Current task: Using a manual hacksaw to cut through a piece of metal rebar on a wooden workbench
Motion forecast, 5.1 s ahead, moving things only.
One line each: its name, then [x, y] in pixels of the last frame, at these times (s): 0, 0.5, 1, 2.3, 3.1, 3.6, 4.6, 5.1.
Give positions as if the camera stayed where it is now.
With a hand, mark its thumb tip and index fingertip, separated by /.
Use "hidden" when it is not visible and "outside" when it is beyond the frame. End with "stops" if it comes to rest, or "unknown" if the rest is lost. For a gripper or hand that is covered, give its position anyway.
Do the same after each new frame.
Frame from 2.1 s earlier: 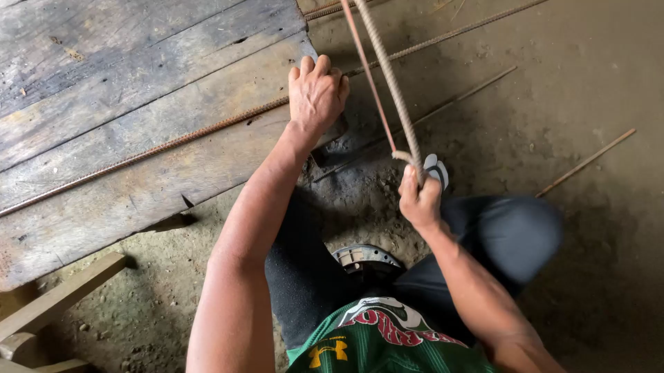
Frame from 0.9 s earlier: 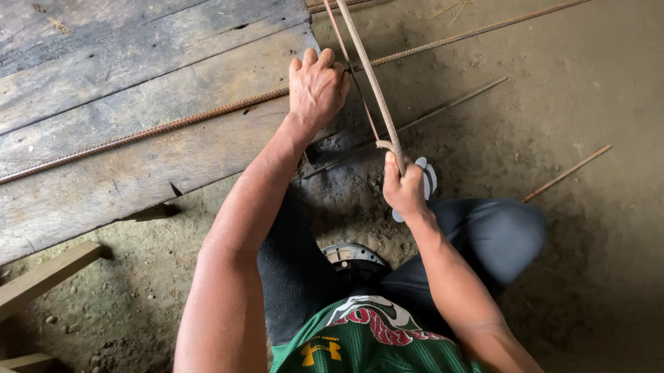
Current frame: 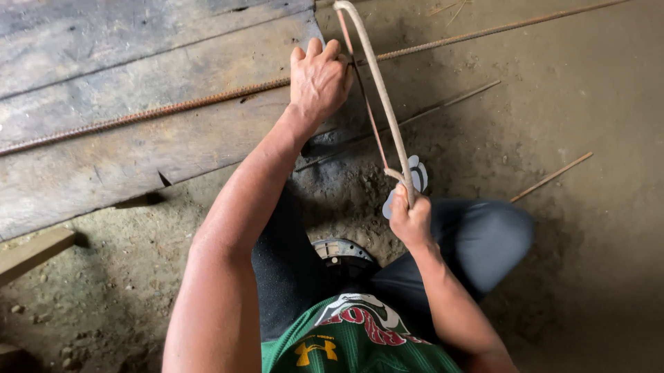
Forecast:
hacksaw with bent rebar frame: [382, 91] [376, 65] [375, 57] [380, 77] [394, 96] [418, 93] [385, 107] [389, 108]
left hand: [350, 63]/[336, 73] [351, 67]/[338, 72] [351, 64]/[338, 70] [351, 67]/[338, 71] [335, 72]/[336, 78] stops
right hand: [398, 189]/[400, 211] [387, 152]/[396, 176] [390, 142]/[376, 134] [391, 162]/[377, 150] [405, 195]/[414, 217] [428, 178]/[409, 192] [407, 206]/[403, 217] [413, 203]/[407, 211]

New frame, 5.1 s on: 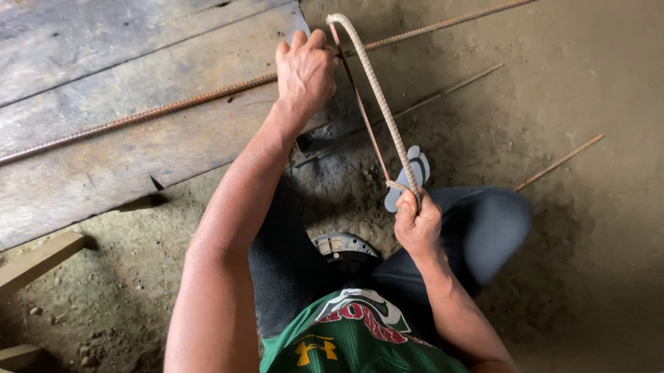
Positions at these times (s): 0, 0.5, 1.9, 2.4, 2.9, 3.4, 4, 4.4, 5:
hacksaw with bent rebar frame: [380, 99] [379, 93] [378, 77] [355, 10] [381, 87] [386, 99] [362, 39] outside [373, 22]
left hand: [324, 62]/[323, 67] [317, 67]/[321, 72] [324, 70]/[326, 74] [298, 37]/[300, 22] [269, 32]/[261, 22] unknown
right hand: [408, 196]/[402, 204] [405, 185]/[395, 185] [400, 173]/[387, 177] [377, 100]/[373, 117] [401, 184]/[396, 202] [411, 195]/[405, 210] [385, 136]/[388, 155] [370, 72]/[373, 101] [397, 126]/[402, 116]

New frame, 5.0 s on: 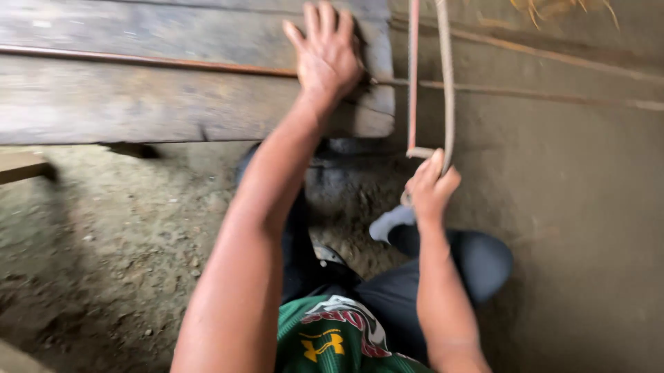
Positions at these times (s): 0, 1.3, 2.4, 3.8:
hacksaw with bent rebar frame: [446, 67] [426, 127] [426, 53] [445, 65]
left hand: [349, 48]/[344, 14] [349, 39]/[344, 18] [346, 46]/[346, 18] [348, 90]/[341, 82]
right hand: [432, 161]/[442, 154] [422, 219]/[418, 222] [412, 124]/[412, 124] [440, 121]/[413, 150]

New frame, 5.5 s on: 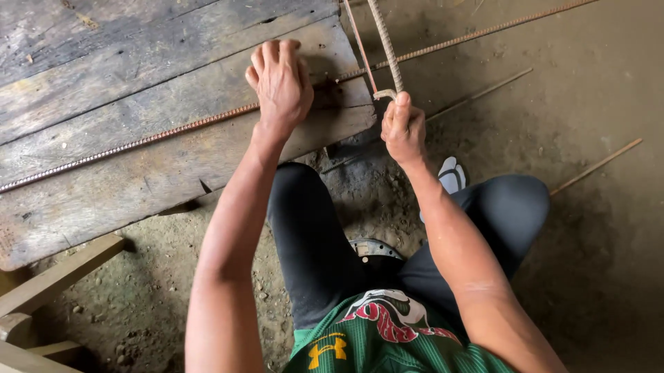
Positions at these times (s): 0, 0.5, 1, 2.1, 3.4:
hacksaw with bent rebar frame: [382, 31] [404, 105] [377, 36] [403, 29] [382, 3]
left hand: [303, 61]/[296, 50] [298, 55]/[287, 33] [297, 57]/[288, 32] [461, 225]/[371, 162] [369, 84]/[312, 51]
right hand: [401, 97]/[398, 129] [427, 203]/[428, 211] [414, 149]/[410, 134] [447, 183]/[360, 135] [383, 105]/[390, 99]

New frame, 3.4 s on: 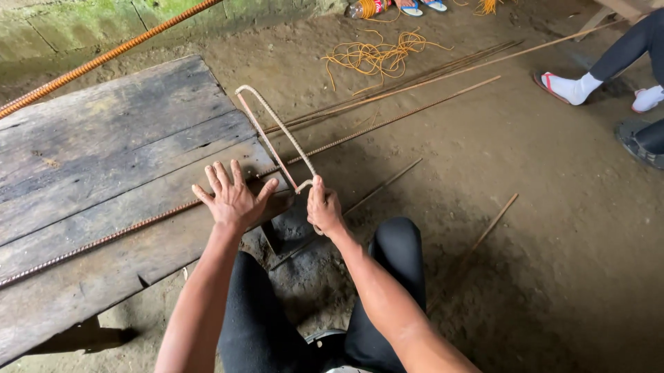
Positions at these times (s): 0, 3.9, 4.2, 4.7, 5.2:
hacksaw with bent rebar frame: [284, 133] [297, 182] [287, 165] [283, 148] [293, 167]
left hand: [275, 180]/[234, 166] [272, 178]/[260, 181] [265, 179]/[252, 181] stops
right hand: [301, 198]/[307, 193] [316, 234]/[312, 235] [305, 208]/[302, 210] [302, 192]/[295, 194] [322, 221]/[313, 224]

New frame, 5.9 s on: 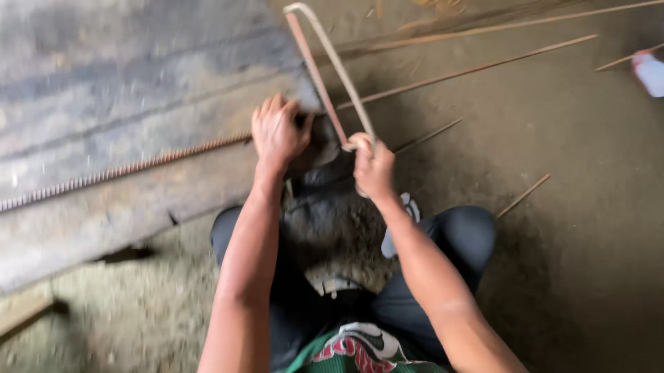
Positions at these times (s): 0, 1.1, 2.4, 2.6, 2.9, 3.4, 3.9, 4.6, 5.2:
hacksaw with bent rebar frame: [338, 70] [366, 162] [364, 164] [339, 81] [354, 115] [333, 71] [351, 110] [347, 98] [354, 124]
right hand: [364, 144]/[352, 147] [392, 218]/[380, 221] [391, 223]/[383, 224] [363, 147]/[355, 149] [379, 189]/[371, 187] [354, 126]/[345, 128] [370, 175]/[361, 175] [368, 167]/[362, 168] [373, 190]/[366, 190]

